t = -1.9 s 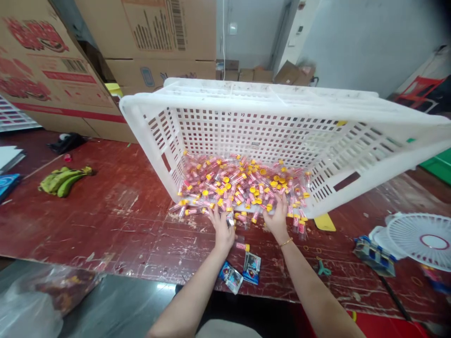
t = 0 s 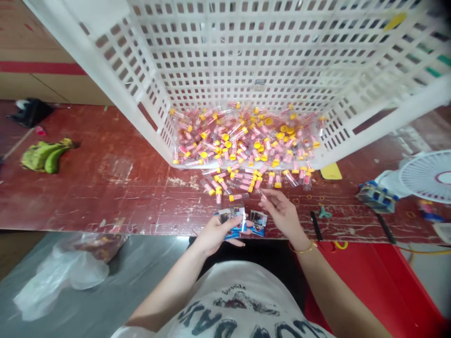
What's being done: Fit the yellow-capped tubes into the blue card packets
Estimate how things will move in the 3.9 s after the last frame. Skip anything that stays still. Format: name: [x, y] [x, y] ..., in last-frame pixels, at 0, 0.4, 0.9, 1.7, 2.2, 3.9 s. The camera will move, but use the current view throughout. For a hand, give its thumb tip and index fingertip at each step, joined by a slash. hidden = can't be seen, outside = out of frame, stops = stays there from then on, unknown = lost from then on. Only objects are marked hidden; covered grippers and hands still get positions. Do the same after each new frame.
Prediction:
stack of blue card packets: [230, 223] [249, 224] [255, 225] [258, 220] [276, 235] [298, 250]
yellow-capped pink tube: [264, 197] [283, 203] [279, 203] [278, 217] [333, 248] outside
left hand: [244, 217]/[247, 219] [262, 224]/[261, 226] [271, 231]/[265, 231] [280, 221]/[278, 220] [302, 234]/[297, 233] [329, 259]/[317, 252]
right hand: [263, 203]/[261, 195] [289, 206]/[301, 202] [280, 207]/[284, 202] [264, 234]/[279, 210] [358, 246]/[354, 245] outside

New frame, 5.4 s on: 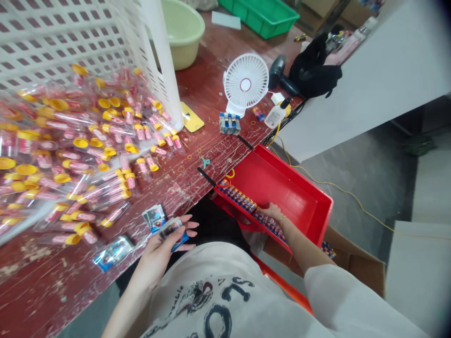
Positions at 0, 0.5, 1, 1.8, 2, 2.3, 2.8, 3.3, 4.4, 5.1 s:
stack of blue card packets: [173, 233] [174, 233] [167, 239] [131, 250] [126, 253] [131, 248] [131, 248] [131, 241] [173, 234] [167, 234]
yellow-capped pink tube: [151, 163] [151, 163] [151, 163] [154, 167] [152, 168] [151, 184] [143, 217] [154, 221] [224, 205] [232, 189]
left hand: [185, 226]/[190, 218] [186, 226]/[190, 217] [176, 232]/[183, 223] [135, 238]/[150, 229] [129, 242]/[147, 231] [140, 239]/[152, 231] [143, 237]/[151, 232] [142, 229]/[157, 218] [174, 219]/[188, 217] [173, 226]/[182, 220]

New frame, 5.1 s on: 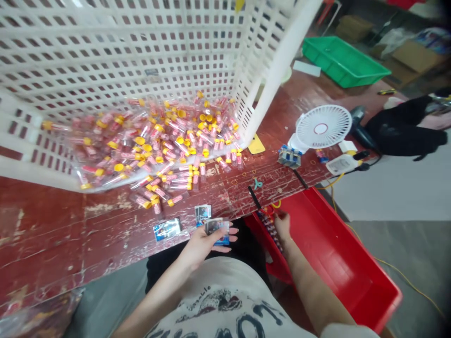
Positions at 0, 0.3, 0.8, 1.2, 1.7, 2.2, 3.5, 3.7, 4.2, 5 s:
stack of blue card packets: [218, 232] [213, 226] [195, 225] [199, 224] [203, 229] [204, 227] [207, 227] [210, 231] [211, 223] [210, 241]
yellow-capped pink tube: [223, 163] [223, 163] [217, 179] [210, 198] [210, 204] [234, 202] [213, 216] [217, 218] [222, 216] [265, 239]
left hand: [228, 228]/[231, 226] [221, 222]/[225, 225] [210, 223]/[207, 220] [213, 221]/[210, 220] [214, 223]/[212, 222] [211, 219]/[214, 221] [214, 206]/[222, 209] [216, 211]/[225, 215] [221, 216]/[224, 213] [224, 240]/[228, 237]
right hand: [276, 210]/[279, 212] [248, 194]/[251, 193] [214, 182]/[219, 170] [209, 208]/[214, 193] [210, 210]/[214, 196] [223, 194]/[235, 191] [215, 218]/[219, 208] [221, 206]/[222, 207] [211, 235]/[221, 207] [272, 230]/[273, 231]

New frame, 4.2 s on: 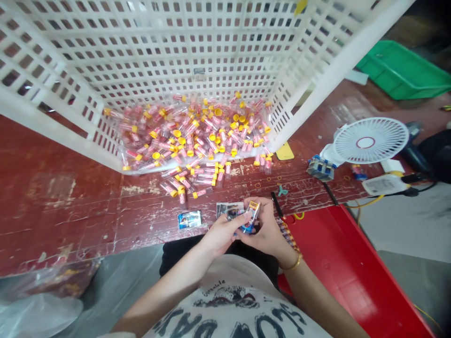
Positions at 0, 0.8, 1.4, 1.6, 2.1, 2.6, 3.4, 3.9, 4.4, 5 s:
stack of blue card packets: [238, 220] [233, 236] [235, 235] [230, 221] [213, 215] [219, 214] [227, 210] [228, 212] [234, 218] [234, 223]
yellow-capped pink tube: [250, 215] [286, 247] hidden hidden hidden hidden hidden hidden hidden hidden
yellow-capped pink tube: hidden [259, 159] [259, 159] [259, 159] [239, 168] [238, 187] [239, 208] [244, 210] [262, 223] [293, 234]
left hand: [251, 214]/[252, 213] [248, 238]/[250, 236] [247, 237]/[248, 235] [240, 221]/[241, 221] [225, 210]/[225, 209] [234, 217]/[229, 210] [241, 208]/[241, 208] [244, 215]/[244, 212] [242, 212]/[248, 213] [245, 224]/[246, 226]
right hand: [237, 231]/[250, 206] [295, 239]/[295, 241] [298, 227]/[305, 229] [288, 221]/[295, 220] [236, 180]/[233, 166] [240, 193]/[245, 183] [225, 230]/[239, 200] [232, 228]/[243, 202] [273, 223]/[275, 222] [296, 227]/[300, 231]

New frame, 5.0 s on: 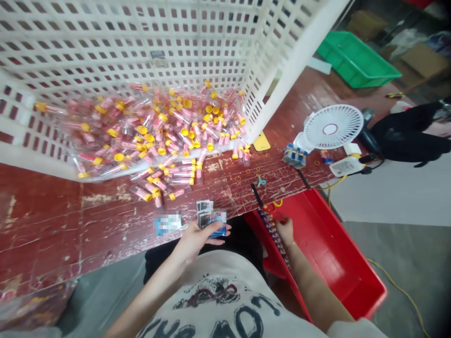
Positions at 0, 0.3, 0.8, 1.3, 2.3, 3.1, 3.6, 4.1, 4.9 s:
stack of blue card packets: [214, 223] [214, 220] [204, 216] [206, 217] [211, 214] [210, 224] [214, 223] [211, 225] [203, 215]
yellow-capped pink tube: [241, 155] [241, 155] [240, 172] [220, 188] [224, 214] [264, 221] [274, 224] hidden hidden
yellow-capped pink tube: hidden hidden [240, 154] [240, 154] [240, 154] [240, 154] [240, 154] [240, 154] [234, 181]
left hand: [223, 224]/[226, 224] [224, 219]/[225, 219] [218, 217]/[215, 213] [221, 219]/[217, 217] [229, 214]/[231, 209] [221, 222]/[225, 216] [225, 220]/[228, 212] [222, 221]/[221, 221] [216, 214]/[216, 215]
right hand: [276, 216]/[280, 219] [259, 199]/[261, 196] [239, 177]/[245, 164] [222, 200]/[230, 188] [218, 233]/[224, 202] unknown

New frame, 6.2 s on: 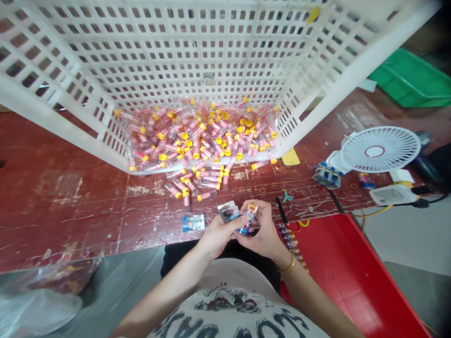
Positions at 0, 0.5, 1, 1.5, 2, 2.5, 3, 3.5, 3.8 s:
stack of blue card packets: [233, 217] [228, 223] [232, 226] [237, 230] [228, 220] [232, 220] [230, 219] [236, 216] [236, 219]
yellow-capped pink tube: [248, 218] [280, 253] [296, 244] hidden hidden hidden hidden hidden hidden
yellow-capped pink tube: [271, 158] [271, 158] [271, 158] [271, 158] [273, 158] [260, 197] [245, 207] [252, 214] [253, 215]
left hand: [249, 218]/[247, 217] [241, 220]/[243, 215] [244, 225]/[245, 221] [250, 230]/[251, 225] [242, 218]/[242, 216] [249, 222]/[245, 220] [246, 217]/[248, 216] [251, 217]/[251, 215] [254, 219]/[252, 217]
right hand: [236, 232]/[249, 209] [268, 257]/[287, 244] [293, 242]/[299, 246] [303, 251]/[313, 249] [269, 156]/[275, 154] [269, 197]/[277, 192] [252, 205]/[252, 202] [240, 230]/[254, 205] [241, 232]/[256, 207]

